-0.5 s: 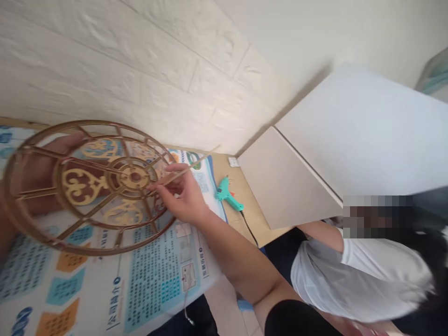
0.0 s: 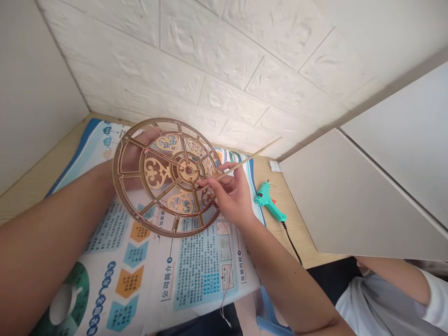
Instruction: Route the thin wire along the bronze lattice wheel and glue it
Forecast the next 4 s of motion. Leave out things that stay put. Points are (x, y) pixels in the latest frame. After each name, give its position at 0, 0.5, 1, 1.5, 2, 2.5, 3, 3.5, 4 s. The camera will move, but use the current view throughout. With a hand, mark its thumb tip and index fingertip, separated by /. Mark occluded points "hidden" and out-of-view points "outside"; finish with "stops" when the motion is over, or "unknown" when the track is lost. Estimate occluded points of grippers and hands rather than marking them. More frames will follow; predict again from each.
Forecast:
long translucent glue stick: (245, 160) (246, 163) (245, 163) (247, 167) (248, 166) (247, 166) (247, 165) (239, 168) (236, 153)
thin red and white wire: (224, 252) (228, 243) (229, 243) (229, 244) (229, 242) (230, 243) (230, 243) (233, 240) (246, 257)
right hand: (209, 178)/(219, 172) (206, 177)/(221, 177) (207, 177)/(218, 177) (206, 180)/(216, 179) (209, 178)/(218, 179) (209, 178)/(219, 178) (207, 179)/(217, 181) (236, 162)/(234, 168) (236, 171)/(229, 183)

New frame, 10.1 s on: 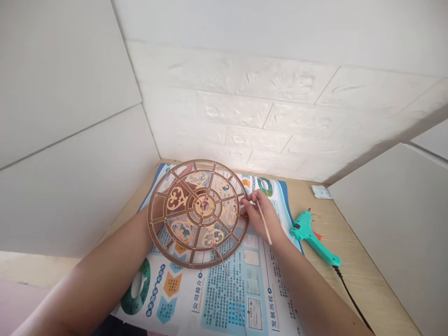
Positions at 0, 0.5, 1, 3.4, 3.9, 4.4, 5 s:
bronze lattice wheel: (199, 211) (227, 185) (227, 176) (222, 182) (223, 189) (222, 186) (219, 187)
long translucent glue stick: (263, 220) (295, 216) (288, 216) hidden hidden outside hidden
thin red and white wire: (228, 280) (242, 255) (235, 259) (212, 265) (207, 271) (210, 261) (226, 271)
right hand: (240, 196)/(252, 201) (272, 184)/(281, 195) (275, 182)/(279, 196) unknown

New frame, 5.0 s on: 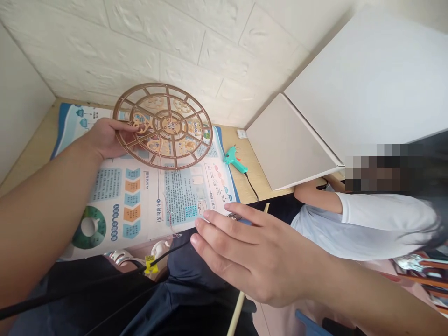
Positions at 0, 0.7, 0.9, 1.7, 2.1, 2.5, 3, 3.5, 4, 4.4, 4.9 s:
bronze lattice wheel: (165, 125) (167, 126) (166, 125) (168, 127) (167, 127) (165, 129) (167, 131) stops
long translucent glue stick: (244, 289) hidden hidden (167, 167) (175, 159) (188, 109) (186, 126) (186, 127) (171, 142) (175, 139) (187, 125)
thin red and white wire: (183, 191) (182, 189) (173, 188) (165, 196) (164, 198) (198, 181) (187, 185) (197, 179) (195, 182) (195, 180) (202, 181)
left hand: (141, 130)/(147, 126) (141, 132)/(151, 127) (141, 130)/(152, 127) (141, 130)/(148, 131) (143, 130)/(152, 132) (142, 129)/(151, 130) (148, 133)/(156, 133) stops

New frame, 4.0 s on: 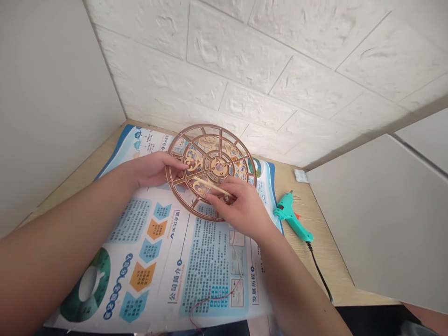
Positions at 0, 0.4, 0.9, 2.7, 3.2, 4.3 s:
long translucent glue stick: (212, 186) (219, 183) (237, 166) (232, 169) (227, 174) (236, 163)
thin red and white wire: (234, 261) (235, 260) (244, 256) (245, 258) (244, 258) (242, 246)
right hand: (206, 194)/(212, 203) (213, 191)/(214, 201) (231, 185)/(229, 188) (225, 181)/(224, 184) stops

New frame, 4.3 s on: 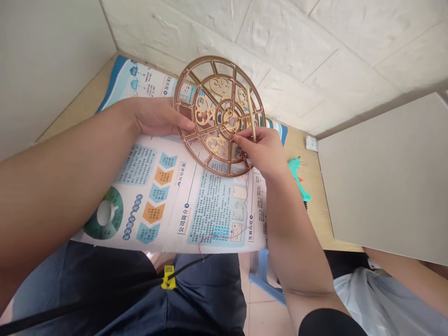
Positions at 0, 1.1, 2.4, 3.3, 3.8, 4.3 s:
bronze lattice wheel: (220, 116) (229, 123) hidden (227, 123) stops
thin red and white wire: (246, 198) (248, 211) stops

